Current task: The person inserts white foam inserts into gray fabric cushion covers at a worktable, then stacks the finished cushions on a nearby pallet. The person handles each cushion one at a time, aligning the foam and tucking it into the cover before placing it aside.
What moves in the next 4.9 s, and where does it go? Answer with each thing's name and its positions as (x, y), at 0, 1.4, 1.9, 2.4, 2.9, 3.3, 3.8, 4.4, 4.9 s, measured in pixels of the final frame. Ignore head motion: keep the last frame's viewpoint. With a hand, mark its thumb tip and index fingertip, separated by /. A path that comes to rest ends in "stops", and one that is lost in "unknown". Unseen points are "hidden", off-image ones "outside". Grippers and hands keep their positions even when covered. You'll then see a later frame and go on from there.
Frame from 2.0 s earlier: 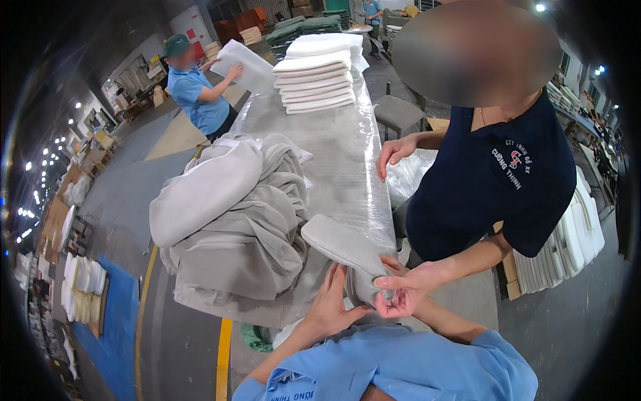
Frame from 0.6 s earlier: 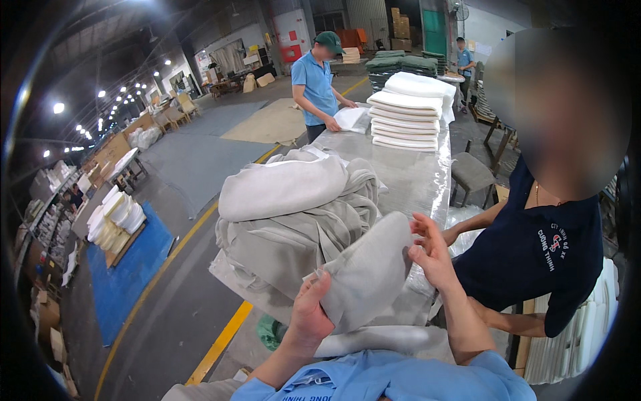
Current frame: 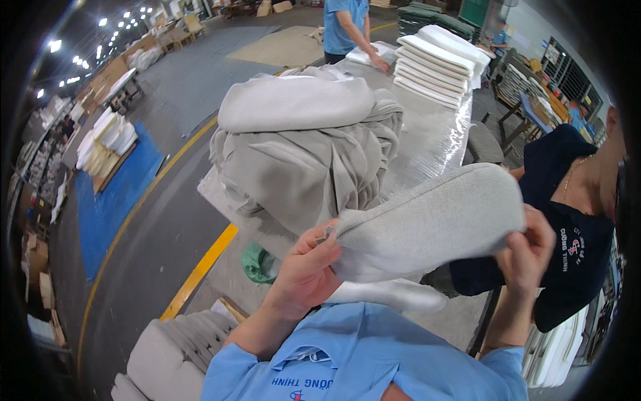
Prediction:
gray fabric cushion cover: (429, 225) (359, 273) (341, 278) (350, 293) (352, 276) (352, 274) (344, 284) (371, 288) (373, 316)
white foam insert: (379, 295) (293, 274) (352, 284) (398, 289) (410, 283) (405, 283) (398, 283) (433, 292) (433, 292)
left hand: (328, 242)/(358, 223) (293, 285)/(300, 286) (294, 278)/(298, 279) (297, 293)/(299, 279) (291, 282)/(293, 271) (293, 283)/(296, 273) (292, 282)/(295, 273) (395, 302)/(414, 278) (373, 327)/(379, 324)
right hand: (507, 233)/(507, 223) (297, 266)/(308, 267) (300, 256)/(298, 251) (446, 301)/(436, 286) (436, 292)/(432, 282) (431, 286)/(433, 274) (417, 302)/(424, 291) (393, 302)/(377, 296) (399, 308)/(381, 307)

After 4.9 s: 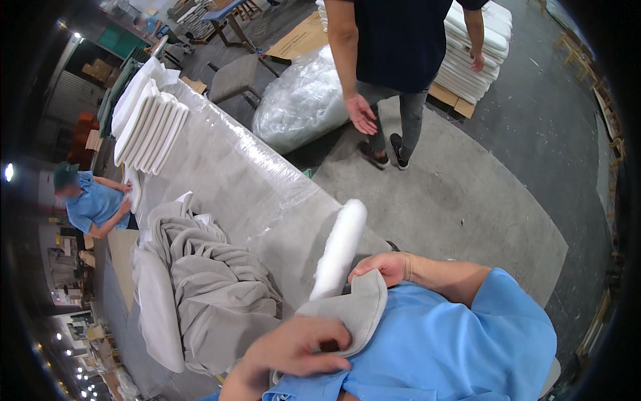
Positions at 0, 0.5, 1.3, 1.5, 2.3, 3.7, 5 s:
gray fabric cushion cover: (343, 319) (330, 320) (310, 310) (299, 305) (306, 296) (324, 271) (339, 253)
white foam insert: (335, 257) (335, 257) (335, 257) (335, 257) (335, 257) (358, 204) (346, 223)
left hand: (340, 344)/(339, 337) (331, 303)/(345, 298) (303, 290)/(292, 285) (305, 255)/(303, 249) (341, 257)/(339, 260) (357, 221)/(352, 217) (346, 216)/(351, 223)
right hand: (354, 267)/(348, 286) (350, 277)/(348, 280) (343, 272)/(343, 265) (338, 264)/(341, 258) (361, 270)/(359, 266) (359, 228)/(362, 230) (357, 220)/(358, 228)

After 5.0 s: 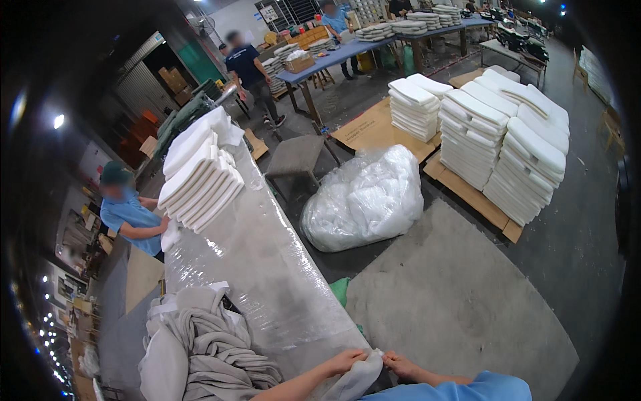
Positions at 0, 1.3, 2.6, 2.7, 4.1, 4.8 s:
gray fabric cushion cover: (353, 382) (345, 378) outside outside (338, 384) (323, 384)
white foam insert: (369, 363) hidden (229, 381) (219, 378) (340, 329) (332, 328)
left hand: (371, 355)/(372, 358) (314, 391)/(314, 385) outside outside (321, 364)/(323, 362) (322, 365)/(326, 363)
right hand: (379, 356)/(378, 363) (383, 347)/(382, 352) outside outside (348, 345)/(348, 338) (337, 374)/(339, 379)

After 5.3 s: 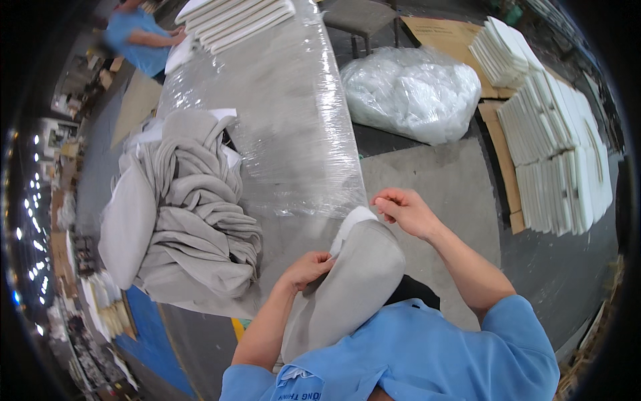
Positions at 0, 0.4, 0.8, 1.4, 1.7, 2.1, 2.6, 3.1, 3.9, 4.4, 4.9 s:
gray fabric cushion cover: (346, 289) (358, 293) (361, 278) (351, 274) (372, 272) (382, 270) (363, 274) (366, 276) (364, 268) (373, 269) (375, 275)
white foam insert: (351, 226) (352, 227) (353, 220) (360, 211) (375, 212) (385, 216) (374, 218) (376, 220) (380, 214) (379, 219) (387, 223)
left hand: (339, 261)/(339, 266) (345, 252)/(342, 251) (339, 245)/(336, 247) (336, 237)/(340, 241) (362, 238)/(365, 240) (373, 227)/(371, 228) (359, 220)/(359, 226) (367, 217)/(365, 222) (369, 215)/(364, 219) (380, 225)/(378, 222) (389, 229)/(384, 228)
right hand: (377, 205)/(372, 208) (370, 239)/(371, 236) (381, 212)/(376, 210) (387, 221)/(375, 227) (398, 218)/(380, 226) (393, 224)/(379, 236) (384, 227)/(368, 236) (378, 231)/(373, 236) (397, 217)/(393, 216) (390, 223)/(384, 221) (397, 234)/(397, 231)

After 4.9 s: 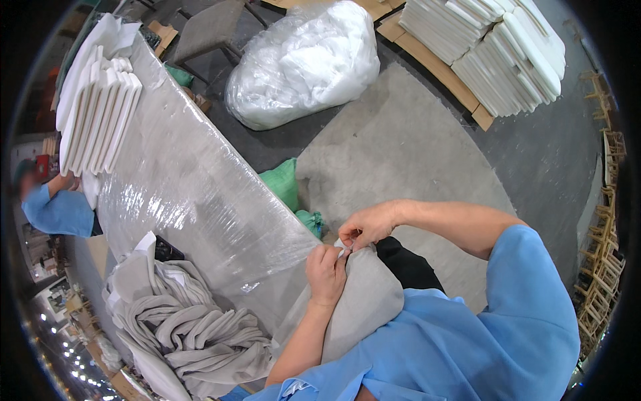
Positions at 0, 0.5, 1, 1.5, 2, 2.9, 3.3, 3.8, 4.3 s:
gray fabric cushion cover: (356, 303) (363, 296) (362, 296) (368, 290) (360, 299) (370, 293) (364, 295) (337, 298) (339, 293)
white foam insert: (340, 247) (353, 236) hidden hidden hidden hidden hidden hidden hidden
left hand: (346, 251)/(340, 253) (355, 239)/(348, 244) (354, 237)/(348, 242) (350, 228)/(347, 237) (339, 234)/(337, 245) (340, 235)/(337, 240) (337, 239)/(333, 240) (332, 243)/(344, 243) (327, 241)/(332, 236)
right hand: (356, 252)/(355, 247) (360, 242)/(363, 238) (360, 238)/(368, 236) (355, 229)/(361, 232) (347, 233)/(351, 237) (347, 239)/(348, 242) (344, 249)/(342, 254) (331, 251)/(330, 252) (360, 222)/(345, 231)

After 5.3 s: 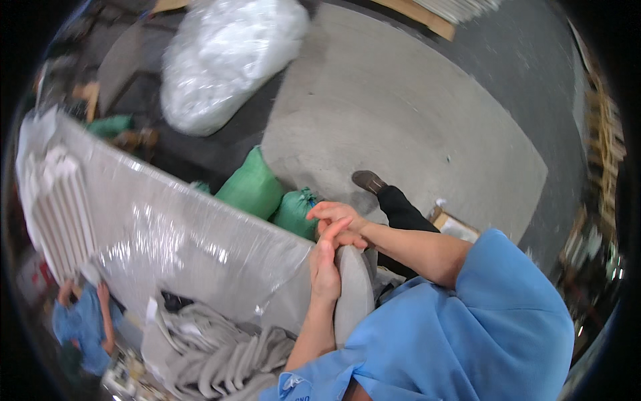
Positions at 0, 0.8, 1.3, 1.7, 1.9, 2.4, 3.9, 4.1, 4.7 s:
gray fabric cushion cover: (355, 295) (347, 325) (287, 372) (307, 391) (327, 362) (353, 305) (365, 303) (367, 292) (373, 283)
white foam insert: hidden hidden (249, 400) (213, 366) (259, 318) (335, 243) hidden hidden hidden
left hand: (322, 242)/(347, 219) (335, 358)/(328, 346) (299, 374)/(282, 354) (278, 395)/(264, 373) (301, 359)/(297, 338) (323, 292)/(321, 285) (382, 230)/(377, 236) (376, 221)/(375, 228) (366, 221)/(364, 230)
right hand: (314, 210)/(309, 217) (385, 313)/(354, 330) (368, 369)/(330, 368) (290, 373)/(277, 355) (318, 331)/(319, 326) (354, 269)/(344, 272) (376, 235)/(370, 248) (376, 227)/(369, 240) (367, 222)/(363, 236)

